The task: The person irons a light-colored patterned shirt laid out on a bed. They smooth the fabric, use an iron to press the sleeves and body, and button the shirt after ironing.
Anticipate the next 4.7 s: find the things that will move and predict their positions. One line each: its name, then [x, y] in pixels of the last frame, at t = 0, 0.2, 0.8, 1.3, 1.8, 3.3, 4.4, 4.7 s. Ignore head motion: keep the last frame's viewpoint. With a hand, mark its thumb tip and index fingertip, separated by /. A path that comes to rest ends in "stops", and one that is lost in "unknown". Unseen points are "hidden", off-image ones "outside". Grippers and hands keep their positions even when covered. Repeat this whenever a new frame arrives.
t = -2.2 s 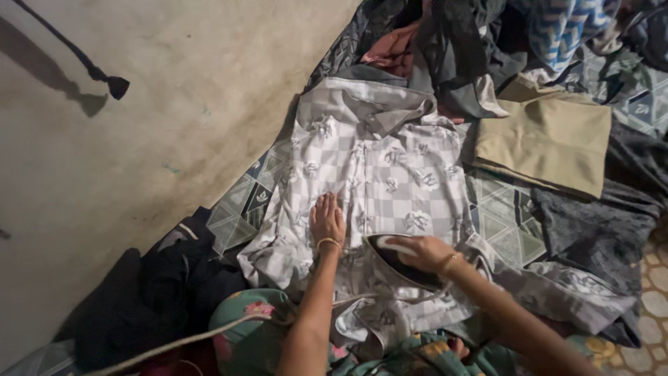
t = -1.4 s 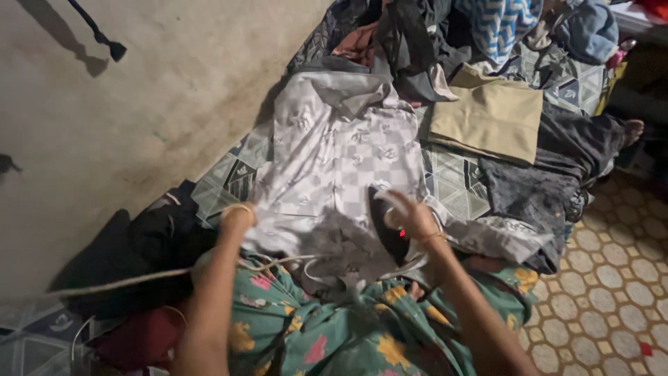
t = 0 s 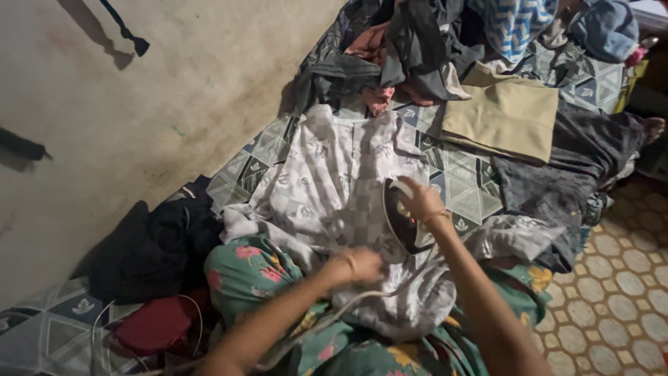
black and white clothes iron: [405, 216] [405, 224] [396, 216] [392, 206] [402, 204] [401, 189] [381, 172] [376, 137]
light grey checkered shirt: [350, 214] [352, 208] [339, 211] [339, 205] [338, 196] stops
left hand: [369, 273]/[364, 272] [305, 192]/[296, 180] [273, 189]/[260, 174] [303, 141]/[302, 133] [418, 130]/[418, 107] [304, 180]/[295, 167] stops
right hand: [398, 196]/[399, 177] [397, 203]/[398, 186] [390, 201]/[392, 186] [388, 195]/[391, 178] [398, 197]/[402, 182] [402, 178]/[406, 164] [380, 160]/[385, 146] [374, 120]/[380, 106]

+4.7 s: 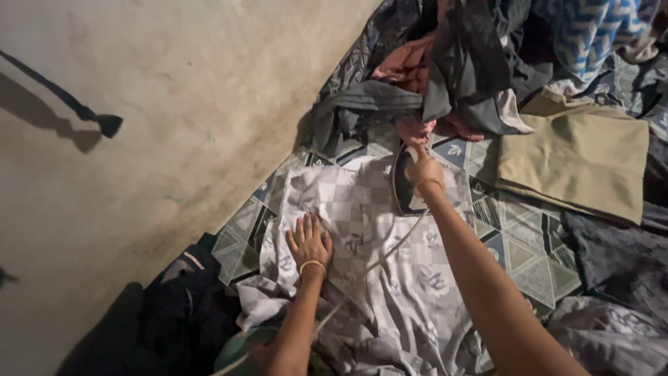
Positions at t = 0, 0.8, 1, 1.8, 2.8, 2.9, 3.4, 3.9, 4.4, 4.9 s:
black and white clothes iron: [410, 180] [393, 240] [385, 189] [421, 306] [461, 295] [462, 269] [462, 212] [462, 333] [314, 299] [200, 271]
left hand: [326, 233]/[314, 215] [325, 234]/[314, 217] [328, 236]/[315, 219] [323, 236]/[313, 220] [325, 235]/[316, 219] [323, 234]/[316, 219] [323, 232]/[314, 215] [416, 266]/[399, 265] [348, 263]/[343, 247] [241, 250]/[225, 247]
right hand: [408, 160]/[416, 142] [391, 222]/[394, 203] [385, 170]/[391, 153] [422, 291]/[423, 265] [461, 277]/[467, 256] [462, 250]/[471, 229] [460, 189]/[469, 176] [449, 288]/[463, 264] [344, 300]/[355, 262] [487, 287]/[502, 267]

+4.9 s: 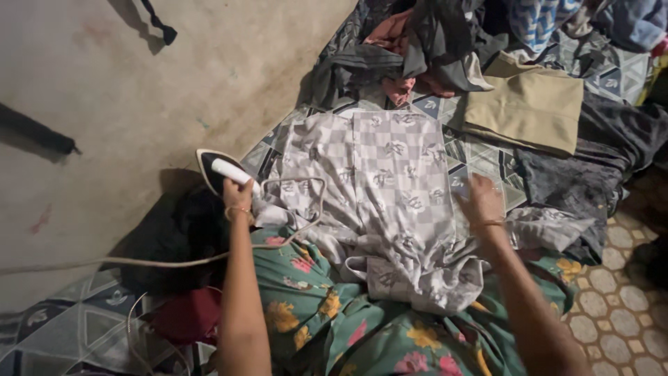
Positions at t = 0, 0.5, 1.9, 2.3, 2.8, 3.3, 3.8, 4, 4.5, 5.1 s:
light grey checkered shirt: [363, 201] [365, 201] [379, 210] [343, 205] [331, 218] [331, 216] [329, 219] [332, 219] [323, 213] [323, 186]
left hand: [254, 177]/[240, 176] [243, 166]/[230, 163] [380, 177]/[383, 176] [289, 186]/[281, 175] [384, 210]/[369, 207] [361, 191]/[349, 180] [358, 204]/[348, 196] [367, 206]/[354, 197] [361, 205]/[358, 204] [322, 163]/[315, 166]
right hand: [452, 193]/[463, 177] [558, 223]/[592, 231] outside [497, 74]/[483, 82] [395, 230]/[399, 233] [423, 195]/[422, 195] [436, 118]/[445, 104] [436, 114]/[440, 103] [477, 59]/[488, 56] [534, 54]/[525, 43]

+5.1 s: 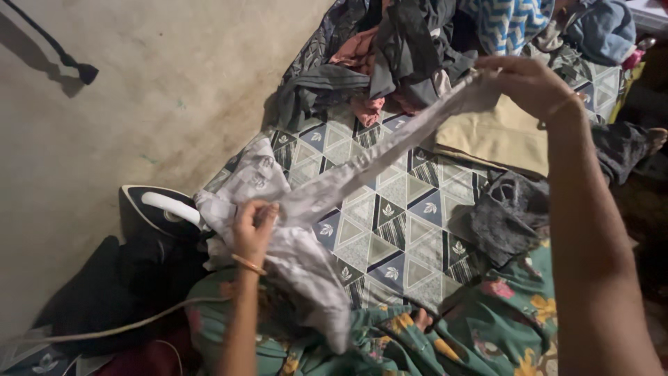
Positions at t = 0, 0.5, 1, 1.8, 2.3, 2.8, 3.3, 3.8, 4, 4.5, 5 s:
light grey checkered shirt: [287, 221] [274, 231] [338, 260] [324, 242] [328, 250] [329, 247] [327, 249] [326, 254] [325, 254] [325, 254] [325, 260]
left hand: [276, 206]/[270, 208] [276, 231]/[278, 218] [352, 283]/[348, 278] [372, 244]/[366, 220] [371, 242]/[363, 219] [349, 240]/[336, 238] [340, 233]/[334, 237] [378, 246]/[365, 243] [385, 246]/[376, 246] [361, 236]/[354, 234] [345, 234]/[342, 237]
right hand: [491, 81]/[482, 69] [536, 114]/[539, 109] [496, 85]/[513, 85] [404, 223]/[416, 215] [383, 253]/[383, 263] [392, 250]/[389, 255] [393, 256]/[392, 260] [381, 252]/[381, 253] [377, 252]/[379, 254] [388, 254]/[391, 260] [389, 258]/[391, 268]

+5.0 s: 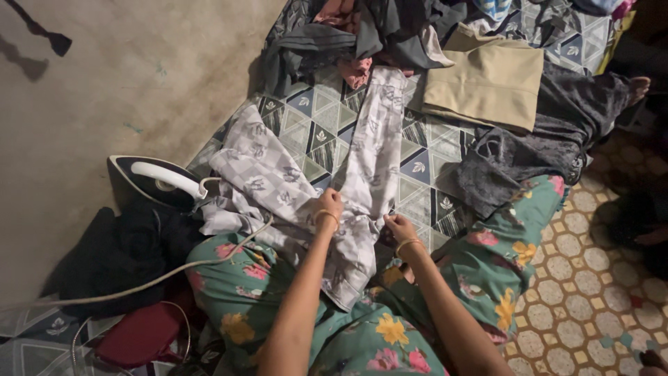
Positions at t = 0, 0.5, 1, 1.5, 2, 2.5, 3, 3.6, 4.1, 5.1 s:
black and white clothes iron: [158, 181] [158, 181] [158, 181] [156, 179] [164, 161] [298, 70] [399, 189] [378, 204] [347, 182] [348, 162]
left hand: [340, 191]/[338, 194] [324, 191]/[322, 192] [362, 206]/[360, 195] [183, 173]/[154, 181] [199, 163]/[184, 163] [351, 166]/[334, 141] [367, 193]/[363, 196] [329, 167]/[321, 160] [304, 161]/[291, 145] [304, 161]/[294, 147]
right hand: [383, 213]/[385, 222] [391, 221]/[390, 228] [382, 208]/[384, 201] [391, 213]/[384, 204] [410, 210]/[404, 200] [357, 179]/[369, 143] [399, 182]/[411, 163] [372, 201]/[367, 181] [341, 177]/[337, 159] [342, 153]/[343, 136]

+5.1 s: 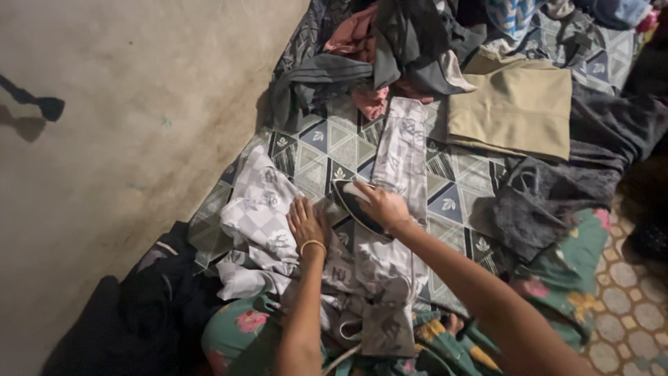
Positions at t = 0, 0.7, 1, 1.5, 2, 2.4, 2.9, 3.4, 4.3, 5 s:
black and white clothes iron: [363, 207] [373, 186] [398, 208] [387, 176] [400, 215] [395, 218] [386, 171] [384, 195] [407, 165] [414, 172]
right hand: [358, 200]/[357, 182] [367, 178]/[368, 160] [394, 201]/[395, 182] [381, 167]/[385, 145] [394, 203]/[402, 187] [393, 196]/[406, 176] [389, 150]/[392, 135] [380, 178]/[384, 167] [409, 142]/[413, 132] [418, 153]/[422, 141]

